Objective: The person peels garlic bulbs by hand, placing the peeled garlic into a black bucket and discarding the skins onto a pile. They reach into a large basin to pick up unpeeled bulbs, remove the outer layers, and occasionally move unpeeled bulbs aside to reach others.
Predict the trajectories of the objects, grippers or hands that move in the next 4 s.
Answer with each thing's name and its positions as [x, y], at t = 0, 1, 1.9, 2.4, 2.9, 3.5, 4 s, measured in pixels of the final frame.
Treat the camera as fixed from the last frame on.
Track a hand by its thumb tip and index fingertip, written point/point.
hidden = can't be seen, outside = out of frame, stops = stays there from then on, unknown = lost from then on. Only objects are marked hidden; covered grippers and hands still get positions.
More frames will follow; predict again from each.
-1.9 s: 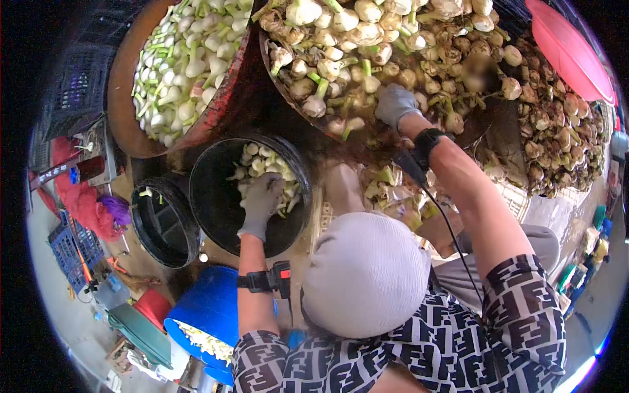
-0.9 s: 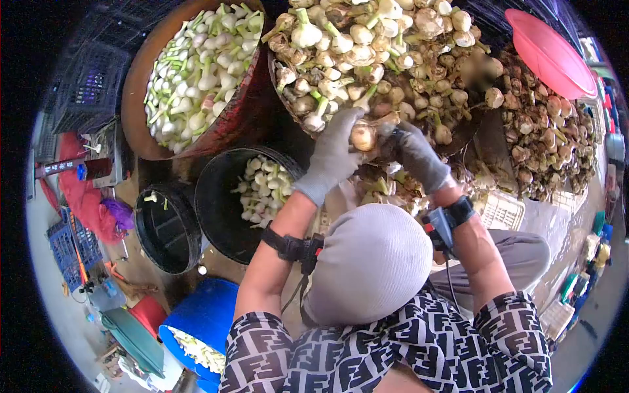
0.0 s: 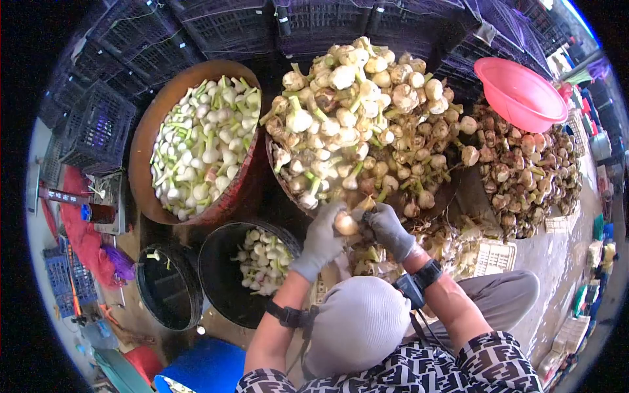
garlic bulb with tan skin: [347, 222] [339, 204] [328, 202] [352, 221] [356, 228] [322, 201] [309, 183]
small black-handled knife: hidden [365, 217] hidden hidden hidden hidden [360, 188]
left hand: [352, 236]/[343, 206] [345, 203]/[340, 195] [313, 194]/[317, 189] [357, 212]/[345, 208] [358, 223]/[357, 215] [302, 194]/[311, 189] [293, 180]/[297, 177]
right hand: [356, 211]/[354, 213] [357, 216]/[356, 210] [408, 239]/[404, 231] [367, 219]/[369, 209] [371, 228]/[374, 220] [380, 244]/[374, 237] [347, 202]/[339, 195]

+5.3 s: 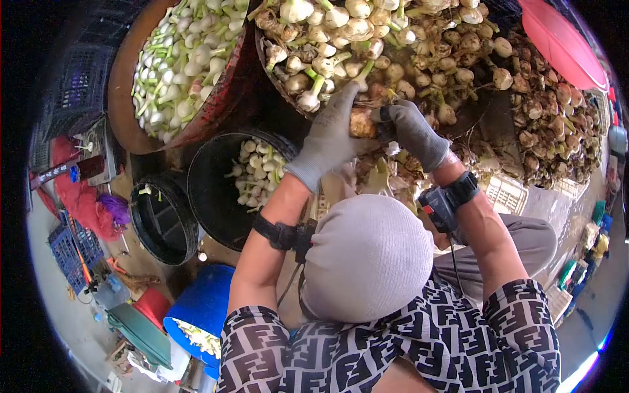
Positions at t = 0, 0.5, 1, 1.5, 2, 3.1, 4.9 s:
large garlic bulb with thick stalk: [363, 122] [345, 109] [359, 115] [344, 118] [380, 116] [381, 117] [488, 117]
small black-handled knife: [381, 115] [395, 119] [409, 124] [405, 130] [400, 136] hidden [514, 120]
left hand: [376, 139]/[362, 86] [341, 93]/[353, 91] [358, 100]/[351, 94] [319, 100]/[341, 92] [362, 108]/[368, 105] [348, 123]/[353, 119] [373, 177]/[371, 167]
right hand: [378, 127]/[377, 122] [381, 113]/[372, 96] [397, 135]/[395, 138] [439, 167]/[435, 168] [383, 135]/[389, 97] [405, 112]/[378, 115] [512, 113]/[505, 104]

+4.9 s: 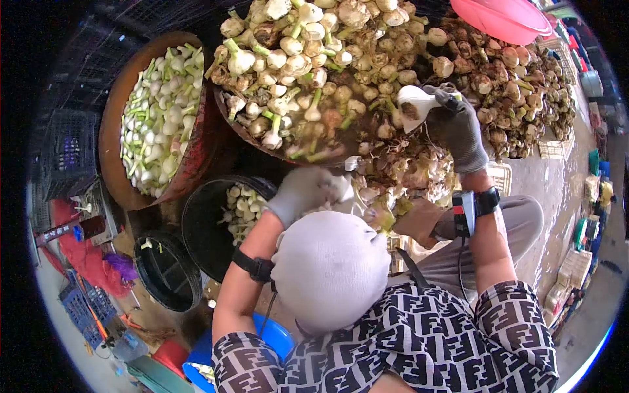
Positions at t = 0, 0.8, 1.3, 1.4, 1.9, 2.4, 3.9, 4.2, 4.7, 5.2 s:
large garlic bulb with thick stalk: [414, 105] [357, 131] [363, 130] [358, 122] [176, 105] hidden hidden hidden hidden hidden
garlic bulb with tan skin: hidden hidden hidden hidden hidden [309, 133] [298, 146] [307, 133] [284, 159] [155, 117]
small black-handled knife: [445, 98] [386, 122] [394, 126] [391, 126] [375, 125] [356, 125] [350, 149] [350, 148] hidden hidden
left hand: [333, 192]/[330, 184] [320, 132]/[304, 121] [294, 136]/[286, 126] [308, 134]/[294, 116] [186, 123]/[208, 112] [327, 153]/[304, 110] [286, 135]/[299, 131] [297, 127]/[294, 130] [273, 156]/[278, 142] [220, 136]/[232, 125]
right hand: [440, 93]/[432, 88] [384, 117]/[368, 119] [389, 116]/[372, 118] [382, 109]/[366, 109] [332, 150]/[329, 145] [338, 124]/[332, 119] [333, 155]/[329, 149] [336, 149]/[332, 148] [410, 152]/[405, 152] [347, 131]/[345, 127]

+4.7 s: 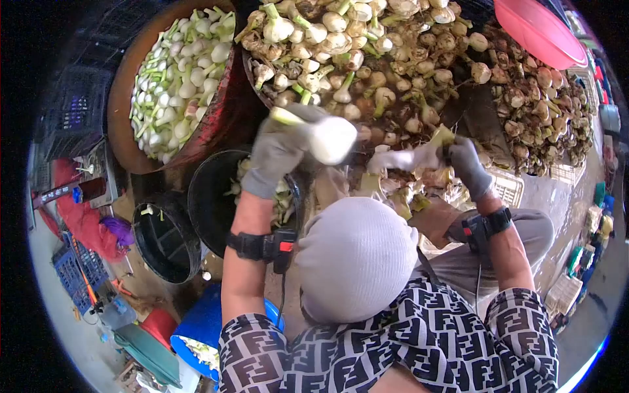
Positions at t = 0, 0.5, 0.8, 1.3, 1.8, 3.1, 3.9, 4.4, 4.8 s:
garlic bulb with tan skin: [330, 139] [177, 74] hidden hidden hidden hidden hidden hidden hidden
pale garlic bulb with green stalk: [384, 97] [384, 97] [372, 106] [359, 129] [357, 130] [340, 137] hidden hidden hidden
garlic bulb with reddish skin: [364, 106] [364, 106] [364, 106] [364, 106] [364, 106] [364, 106] [364, 106] [362, 130] [358, 127]
small black-handled knife: hidden hidden hidden [385, 128] [381, 127] [446, 130] [421, 125] [404, 123] [385, 131]
left hand: [316, 133]/[321, 119] [248, 104]/[263, 94] [333, 119]/[317, 93] [371, 149]/[353, 106] [372, 148]/[354, 113] [330, 125]/[331, 119] [277, 103]/[293, 96] [374, 152]/[359, 107] [376, 147]/[351, 104]
right hand: [442, 151]/[435, 150] [380, 119]/[378, 114] [394, 119]/[387, 112] [371, 118]/[369, 118] [370, 122]/[367, 122] [425, 139]/[425, 128] [380, 116]/[383, 112] [392, 113]/[389, 108] [376, 124]/[372, 126]

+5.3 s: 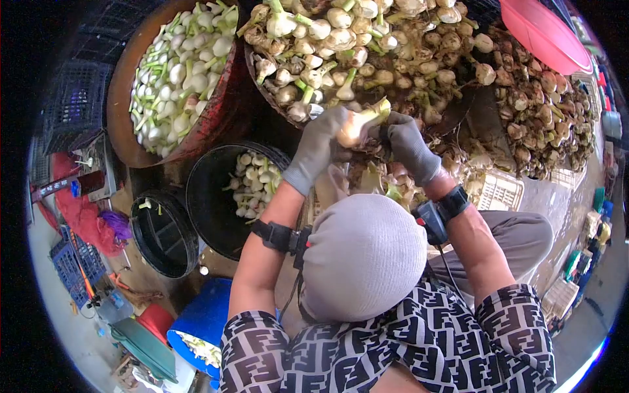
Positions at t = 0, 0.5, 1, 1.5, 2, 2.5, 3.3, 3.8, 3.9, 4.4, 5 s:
garlic bulb with reddish skin: [351, 128] [340, 119] [356, 134] [228, 71] hidden hidden hidden hidden hidden hidden hidden
garlic bulb with brown skin: hidden hidden hidden hidden hidden [364, 121] [350, 116] [355, 121] [356, 118] [297, 83] hidden
small black-handled knife: [383, 133] [396, 126] hidden hidden hidden hidden [387, 133] [392, 133] [388, 134] hidden hidden
left hand: [347, 112]/[352, 107] [325, 99]/[343, 106] [343, 116]/[348, 108] [209, 87]/[225, 75] [253, 85]/[272, 77] [375, 141]/[358, 100] [339, 103]/[351, 107] [361, 108]/[345, 102] [367, 118]/[344, 112] [260, 92]/[271, 73] [257, 97]/[274, 86]
right hand: [373, 127]/[366, 123] [378, 131]/[375, 126] [405, 148]/[411, 132] [430, 168]/[423, 159] [386, 115]/[390, 117] [384, 110]/[376, 113] [371, 125]/[368, 116] [385, 133]/[377, 125] [380, 132]/[373, 126] [425, 181]/[429, 172] [420, 106]/[417, 99]

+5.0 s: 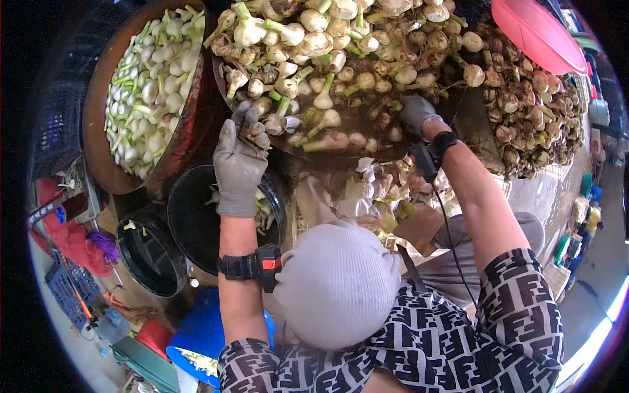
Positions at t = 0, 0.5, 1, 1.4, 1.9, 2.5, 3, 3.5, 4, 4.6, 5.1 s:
garlic bulb with split skin: hidden [349, 135] [335, 137] [327, 139] [330, 136] [329, 129] [337, 143] [322, 148] [248, 104] hidden hidden
small black-handled knife: hidden [387, 130] [371, 140] [361, 140] [359, 134] [365, 146] [370, 157] [417, 159] hidden hidden [368, 145]
left hand: [225, 122]/[244, 107] [360, 160]/[343, 111] [351, 162]/[332, 122] [343, 160]/[328, 123] [323, 129]/[329, 124] [311, 125]/[320, 117] [335, 133]/[334, 125] [318, 126]/[335, 131] [218, 105]/[241, 91] [250, 116]/[272, 107] [350, 164]/[345, 121]
right hand: [403, 111]/[401, 102] [373, 118]/[366, 122] [363, 138]/[357, 141] [349, 140]/[344, 140] [346, 130]/[341, 129] [355, 145]/[350, 133] [358, 169]/[357, 167] [387, 175]/[387, 160] [423, 235]/[418, 222] [398, 125]/[394, 113] [360, 137]/[357, 137]

